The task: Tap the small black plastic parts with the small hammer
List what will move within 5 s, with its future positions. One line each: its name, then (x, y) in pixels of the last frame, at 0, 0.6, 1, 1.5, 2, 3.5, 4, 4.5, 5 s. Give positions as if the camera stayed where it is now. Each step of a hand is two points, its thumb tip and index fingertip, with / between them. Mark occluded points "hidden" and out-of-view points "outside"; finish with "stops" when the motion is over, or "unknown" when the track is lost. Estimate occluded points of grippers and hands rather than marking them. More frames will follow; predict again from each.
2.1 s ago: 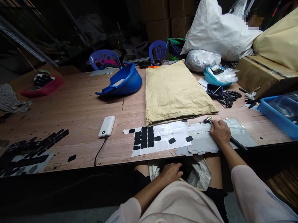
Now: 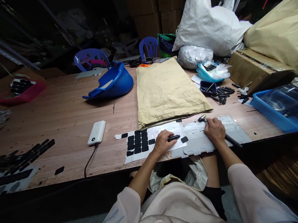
small hammer with black handle: (222, 133) (222, 132) (208, 126) (188, 141) (190, 141) (220, 134) stops
small black plastic part: (174, 138) (174, 138) (174, 137) (175, 137) (175, 137) (182, 171) hidden hidden hidden
left hand: (175, 140)/(174, 136) (175, 141)/(174, 137) (175, 139)/(174, 137) (176, 139)/(175, 137) (176, 139)/(175, 137) (179, 173)/(181, 171) (182, 147)/(184, 145) (173, 113)/(174, 113) (178, 115)/(177, 115)
right hand: (207, 123)/(206, 120) (207, 123)/(206, 119) (202, 123)/(200, 117) (184, 139)/(179, 133) (185, 140)/(181, 132) (206, 123)/(205, 119) stops

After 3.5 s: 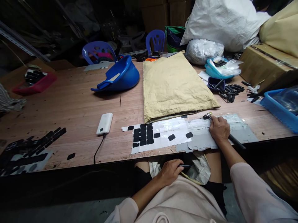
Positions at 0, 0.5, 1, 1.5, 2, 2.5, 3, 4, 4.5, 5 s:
small hammer with black handle: (225, 132) (225, 131) (225, 132) (225, 132) (225, 132) (226, 131) (195, 137) (196, 138) (227, 133) (227, 133)
left hand: (182, 167)/(184, 165) (187, 142)/(189, 141) (178, 109)/(180, 109) (183, 111)/(182, 111) (177, 135)/(178, 132) (180, 134)/(179, 132) (180, 134)/(179, 132) (180, 134)/(179, 132) (177, 136)/(178, 132) (177, 136)/(177, 132)
right hand: (212, 120)/(211, 117) (212, 121)/(211, 117) (211, 121)/(211, 117) (212, 121)/(211, 117) (211, 121)/(211, 117) (212, 120)/(213, 119) (191, 134)/(188, 130) (192, 134)/(188, 128) (214, 121)/(213, 118) (213, 122)/(213, 118)

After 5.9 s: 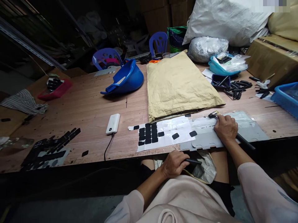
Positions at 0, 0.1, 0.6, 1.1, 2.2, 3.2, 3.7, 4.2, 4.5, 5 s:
small hammer with black handle: (232, 131) (232, 131) (232, 131) (231, 132) (232, 132) (201, 143) (205, 139) (227, 129) stops
small black plastic part: hidden hidden hidden hidden (180, 131) (181, 131) (183, 131) (183, 128) (182, 128) (189, 164)
left hand: (187, 161)/(190, 159) (186, 165)/(188, 163) (195, 143)/(196, 142) (197, 108)/(194, 107) (180, 133)/(180, 131) (184, 133)/(182, 131) (183, 133)/(182, 131) (180, 128)/(181, 132) (178, 127)/(179, 132) (186, 163)/(187, 164)
right hand: (217, 120)/(218, 116) (217, 120)/(217, 116) (217, 119)/(218, 116) (217, 121)/(217, 117) (217, 120)/(218, 116) (190, 134)/(185, 130) (197, 131)/(193, 127) (211, 120)/(210, 117) stops

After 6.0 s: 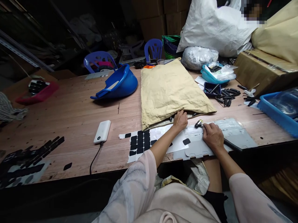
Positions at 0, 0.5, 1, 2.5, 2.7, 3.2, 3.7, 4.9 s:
small hammer with black handle: (219, 136) (219, 137) (219, 137) (220, 136) (220, 136) (202, 140) (190, 147) (222, 143)
right hand: (204, 128)/(203, 125) (204, 129)/(203, 126) (204, 129)/(203, 126) (204, 127)/(204, 125) (205, 127)/(204, 124) (195, 135)/(193, 132) (183, 143)/(179, 137) (208, 130)/(207, 126)

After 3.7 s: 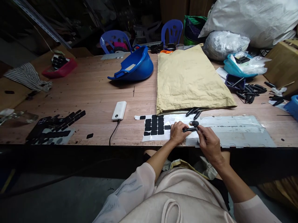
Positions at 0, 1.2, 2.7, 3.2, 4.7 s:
small hammer with black handle: (205, 136) (236, 139) (234, 140) (235, 138) (233, 134)
small black plastic part: (197, 115) (197, 115) (196, 116) (192, 128) (192, 129)
left hand: (190, 132)/(189, 129) (188, 133)/(188, 129) (195, 118)/(193, 118) (188, 130)/(189, 127) (188, 131)/(189, 129)
right hand: (198, 132)/(195, 126) (222, 125)/(222, 121) (222, 125)/(221, 121) (222, 124)/(221, 121) (219, 121)/(216, 117)

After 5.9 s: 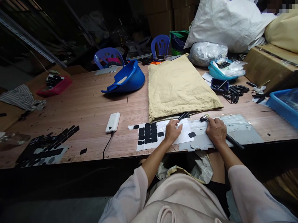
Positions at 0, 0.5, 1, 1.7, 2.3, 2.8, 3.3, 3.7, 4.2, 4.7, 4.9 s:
small hammer with black handle: (223, 133) (223, 132) (222, 134) (200, 145) (209, 130) (223, 131) stops
small black plastic part: (181, 116) (179, 126) (183, 132) (180, 131) (183, 131) (183, 132) (181, 160) hidden hidden hidden hidden
small black plastic part: (186, 115) (186, 115) (186, 115) (186, 115) (186, 115) (186, 115) (186, 115) (184, 115) (184, 121) (183, 131) (183, 131)
left hand: (182, 127)/(181, 125) (177, 129)/(177, 127) (181, 134)/(181, 131) (182, 134)/(181, 131) (181, 134)/(181, 131) (181, 134)/(181, 132) (182, 164)/(183, 161) (188, 121)/(187, 121) (182, 124)/(181, 124) (182, 133)/(181, 130) (182, 134)/(181, 131)
right hand: (209, 123)/(208, 119) (208, 123)/(208, 119) (208, 122)/(206, 118) (187, 134)/(183, 129) (203, 124)/(200, 119) (209, 122)/(208, 118) (208, 122)/(208, 118) (208, 122)/(208, 118) (208, 122)/(208, 119) stops

